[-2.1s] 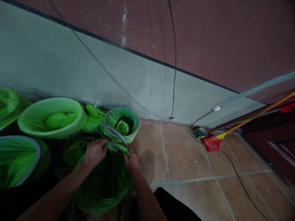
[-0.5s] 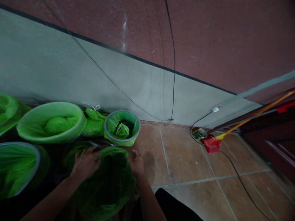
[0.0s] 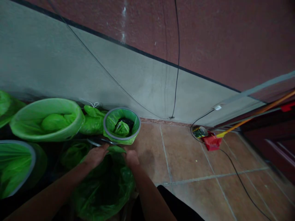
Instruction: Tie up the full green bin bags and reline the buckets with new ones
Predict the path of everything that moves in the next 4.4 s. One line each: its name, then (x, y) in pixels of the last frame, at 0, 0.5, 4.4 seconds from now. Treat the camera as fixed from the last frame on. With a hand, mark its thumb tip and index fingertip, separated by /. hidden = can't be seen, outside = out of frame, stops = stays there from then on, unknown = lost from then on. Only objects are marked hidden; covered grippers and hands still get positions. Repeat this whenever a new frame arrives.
grey plastic bin rim ring: (105, 143) (106, 143) (139, 157)
left hand: (107, 152)/(109, 150) (92, 143)/(94, 136) unknown
right hand: (122, 154)/(120, 151) (129, 150)/(129, 147) (131, 152)/(134, 151)

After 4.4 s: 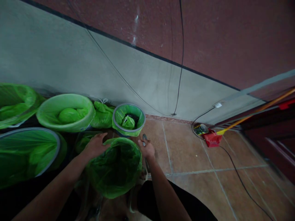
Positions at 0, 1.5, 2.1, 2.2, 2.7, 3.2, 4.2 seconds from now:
grey plastic bin rim ring: (145, 146) (147, 142) (139, 143) (141, 141) (139, 138) (141, 137) (140, 146)
right hand: (138, 142)/(140, 142) (141, 143)/(142, 142) (135, 147)/(137, 146) (136, 143)/(138, 142) (134, 142)/(133, 142) (134, 142)/(135, 139) (137, 148)/(137, 147)

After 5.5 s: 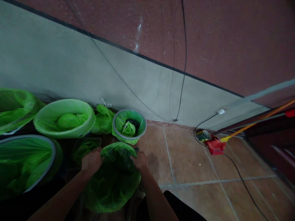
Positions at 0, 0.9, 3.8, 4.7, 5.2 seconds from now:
grey plastic bin rim ring: hidden (137, 148) hidden (111, 177) (111, 174)
left hand: (102, 156)/(101, 151) (112, 148)/(114, 138) (103, 154)/(102, 152) (80, 150)/(91, 152) (92, 161)/(92, 157)

